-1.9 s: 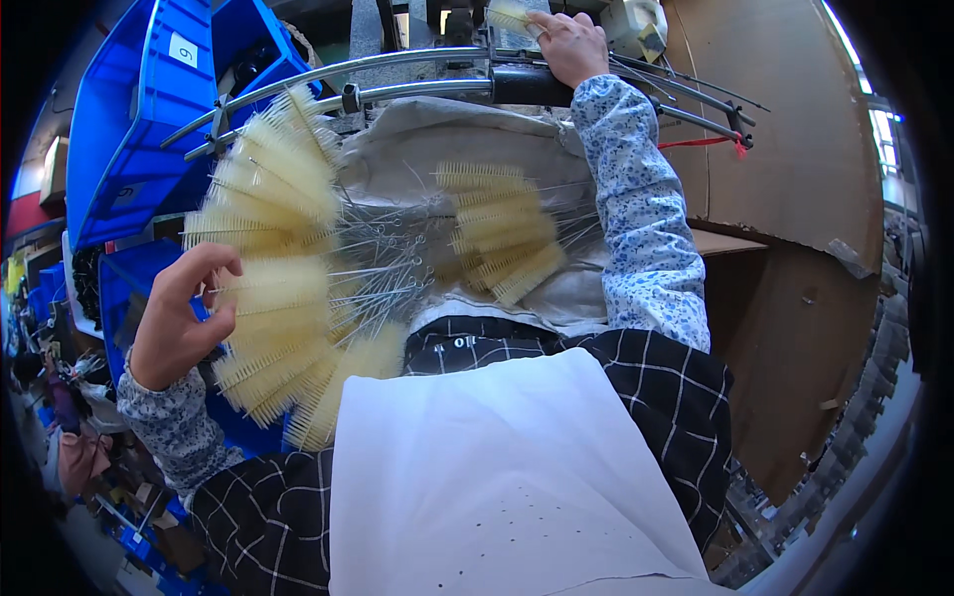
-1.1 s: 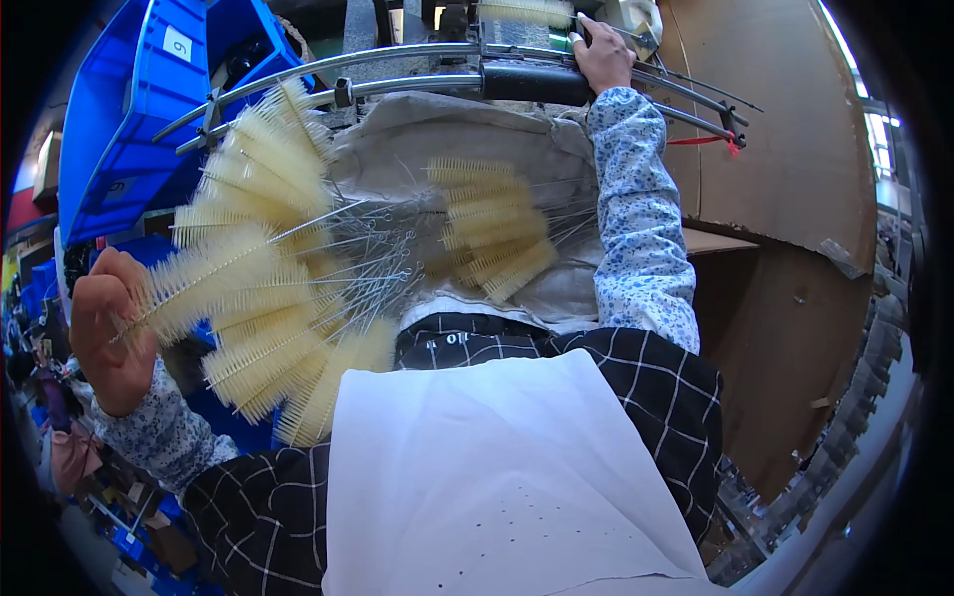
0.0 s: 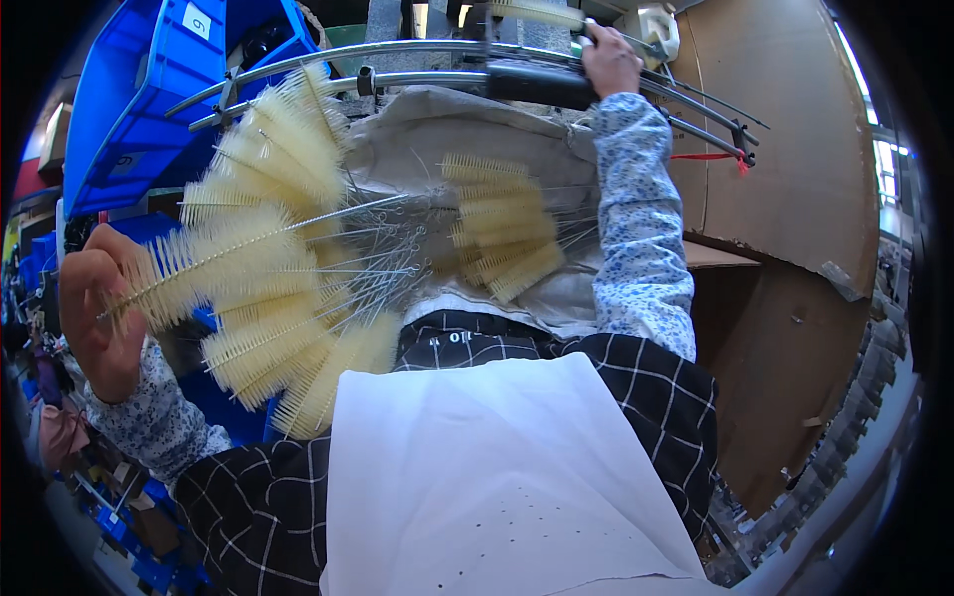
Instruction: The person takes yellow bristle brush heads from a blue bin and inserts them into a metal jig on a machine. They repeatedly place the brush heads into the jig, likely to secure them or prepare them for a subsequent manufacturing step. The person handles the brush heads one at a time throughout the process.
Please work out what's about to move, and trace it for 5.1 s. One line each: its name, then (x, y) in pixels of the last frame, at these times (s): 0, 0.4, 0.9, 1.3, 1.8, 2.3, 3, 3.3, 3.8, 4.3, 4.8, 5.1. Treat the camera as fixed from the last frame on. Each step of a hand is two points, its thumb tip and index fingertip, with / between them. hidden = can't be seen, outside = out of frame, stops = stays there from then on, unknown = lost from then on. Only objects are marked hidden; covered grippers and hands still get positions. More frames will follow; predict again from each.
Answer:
sliding jig carriage with black grip: (540, 83) (560, 90) (560, 90) (560, 90) (560, 90) (562, 90) (438, 76) (506, 80) (556, 89) stops
yellow bristle brush: (534, 10) (582, 19) (527, 236) stops
yellow bristle brush: (213, 261) (296, 224) (387, 190) (545, 20) (535, 15) (555, 17) (522, 9) (507, 6) (577, 24) (541, 287) stops
yellow bristle brush: hidden hidden hidden (267, 288) (267, 285) (218, 258) (221, 254) (205, 261) (266, 225) (402, 232) (538, 19) (533, 15)
left hand: (142, 316)/(116, 277) (187, 275)/(180, 220) (343, 224)/(351, 170) (238, 323)/(238, 273) (210, 309)/(207, 266) (150, 297)/(127, 255) (148, 295)/(122, 246) (126, 306)/(111, 260) (162, 263)/(155, 191) (345, 259)/(357, 215) (240, 320)/(239, 266) (202, 296)/(197, 252)
right hand: (586, 39)/(589, 23) (647, 52)/(638, 43) (456, 199)/(418, 180) (579, 39)/(575, 23) (565, 25)/(558, 17) (603, 43)/(612, 25) (504, 20)/(505, 8) (560, 32)/(562, 21) (639, 57)/(630, 47) (452, 229)/(417, 211) (559, 32)/(557, 16) (551, 23)/(547, 14)

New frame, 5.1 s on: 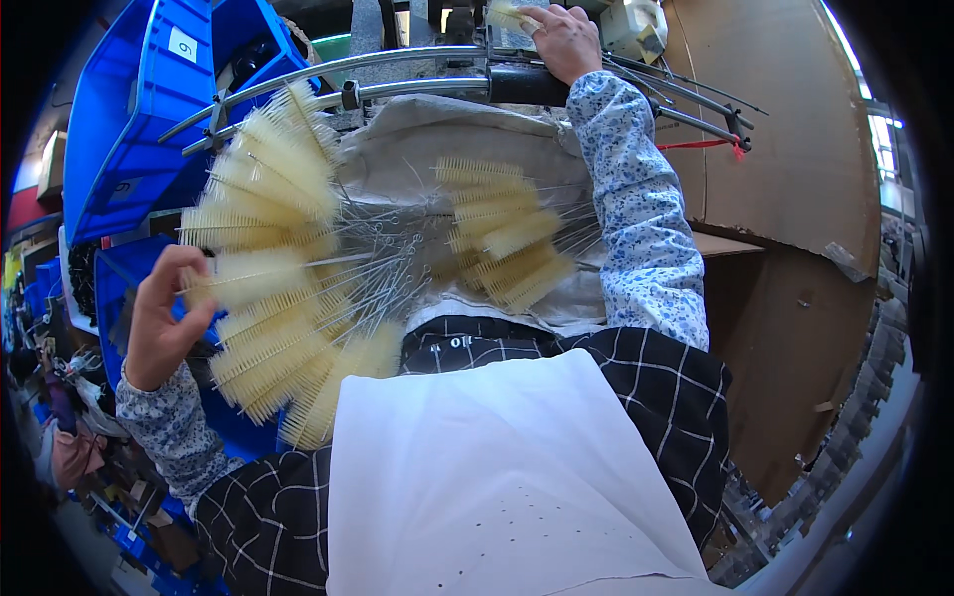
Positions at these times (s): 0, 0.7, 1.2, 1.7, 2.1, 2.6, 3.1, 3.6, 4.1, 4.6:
sliding jig carriage with black grip: (529, 83) (547, 86) (445, 84) (492, 84) (539, 88) (539, 88) (539, 88) (539, 88) (539, 88) (504, 85)
yellow bristle brush: (511, 16) (540, 14) (442, 6) (493, 7) (543, 13) (515, 272) stops
yellow bristle brush: (253, 276) (220, 269) (212, 284) (214, 267) (262, 238) (399, 188) (525, 20) (513, 18) (529, 14) (500, 9)
yellow bristle brush: hidden hidden hidden hidden hidden hidden (290, 253) (274, 252) (250, 258) (214, 251)
left hand: (205, 308)/(198, 266) (175, 308)/(159, 263) (168, 310)/(146, 274) (156, 316)/(140, 277) (185, 285)/(176, 236) (332, 234)/(345, 182) (266, 298)/(267, 249) (248, 289)/(247, 254) (197, 289)/(195, 257) (160, 304)/(144, 261)
right hand: (529, 23)/(525, 14) (582, 38)/(592, 19) (504, 27)/(508, 12) (539, 29)/(543, 16) (606, 23)/(606, 14) (505, 200)/(468, 178) (542, 30)/(537, 24) (535, 26)/(530, 18) (574, 31)/(586, 6) (551, 33)/(556, 15)

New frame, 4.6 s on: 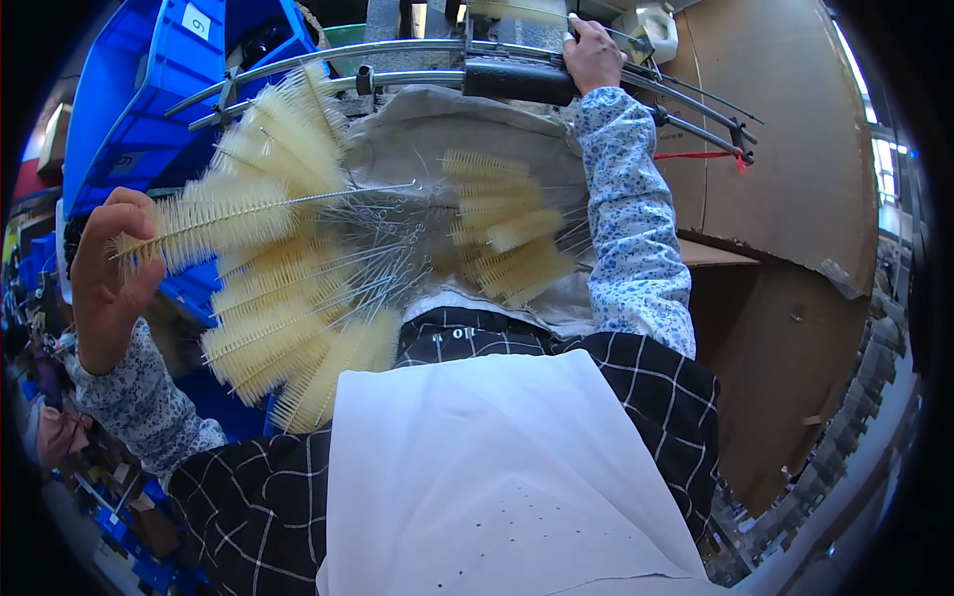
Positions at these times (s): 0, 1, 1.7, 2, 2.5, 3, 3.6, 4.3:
sliding jig carriage with black grip: (519, 80) (553, 86) (553, 86) (553, 86) (553, 86) (559, 87) (441, 77) (551, 87)
yellow bristle brush: (517, 7) (556, 13) (513, 266) stops
yellow bristle brush: (216, 222) (252, 208) (374, 207) (540, 23) (530, 15) (551, 17) stops
yellow bristle brush: hidden hidden hidden (265, 331) (263, 326) (216, 306) (207, 309) (196, 270)
left hand: (155, 274)/(142, 227) (171, 246)/(167, 212) (341, 248)/(351, 186) (241, 367)/(239, 302) (214, 358)/(210, 314) (145, 350)/(119, 316) (147, 352)/(119, 316) (135, 334)/(106, 301)
right hand: (567, 35)/(572, 18) (622, 28)/(626, 23) (417, 212)/(393, 201) (566, 40)/(557, 22) (550, 24)/(545, 19) (601, 44)/(616, 23) (501, 21)/(506, 6) (612, 29)/(612, 22)

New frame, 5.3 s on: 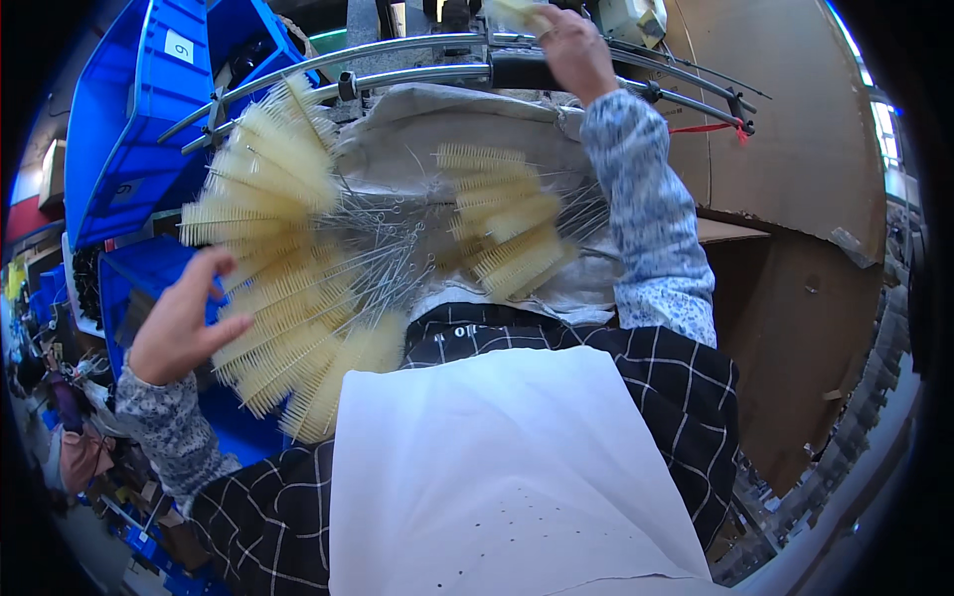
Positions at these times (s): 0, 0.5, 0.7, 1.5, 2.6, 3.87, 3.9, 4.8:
yellow bristle brush: (520, 13) (506, 8) (505, 7) (526, 1) outside (528, 224) stops
yellow bristle brush: (276, 298) (268, 297) (241, 313) (223, 307) (222, 293) (520, 11) (519, 10) (509, 0)
yellow bristle brush: hidden hidden hidden hidden hidden (283, 279) (283, 279) (249, 274)
left hand: (246, 323)/(236, 265) (225, 328)/(222, 291) (186, 339)/(173, 303) (174, 344)/(156, 305) (164, 342)/(143, 305) (253, 320)/(238, 285) (253, 320)/(238, 286) (204, 302)/(196, 261)
right hand: (524, 41)/(512, 27) (527, 14)/(522, 9) (526, 10)/(521, 7) (581, 22)/(589, 1) (563, 19)/(564, 5) (554, 22)/(550, 16) (552, 20)/(549, 15) (538, 7)/outside

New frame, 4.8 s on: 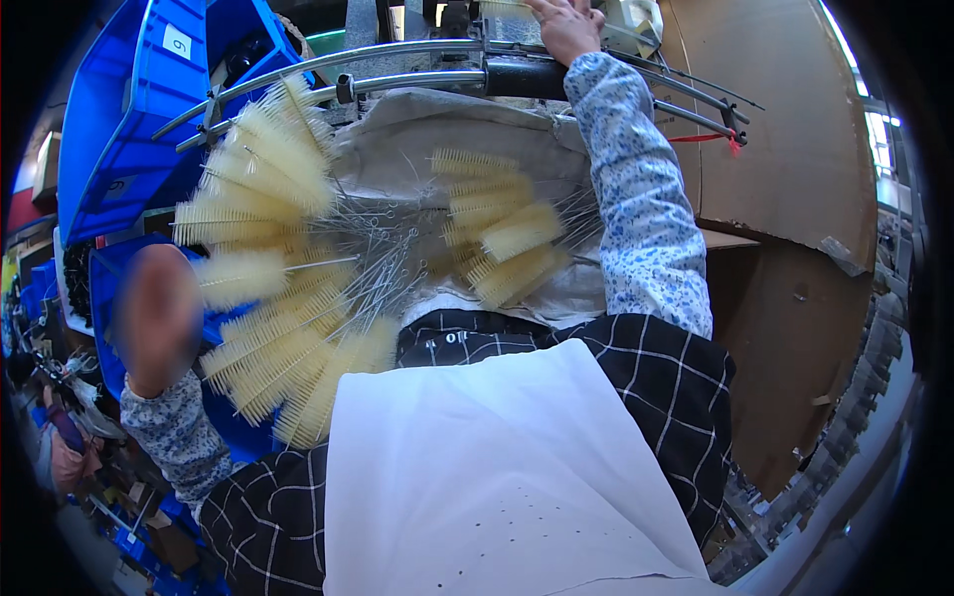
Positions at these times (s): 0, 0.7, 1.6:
sliding jig carriage with black grip: (528, 76) (500, 76) (540, 77)
yellow bristle brush: (508, 6) (493, 3) (531, 5)
yellow bristle brush: (238, 277) (184, 283) (185, 275)
left hand: (193, 305)/(185, 263) (133, 326)/(112, 275) (121, 333)/(101, 282)
right hand: (538, 14)/(527, 5) (546, 24)/(552, 7) (579, 23)/(580, 13)

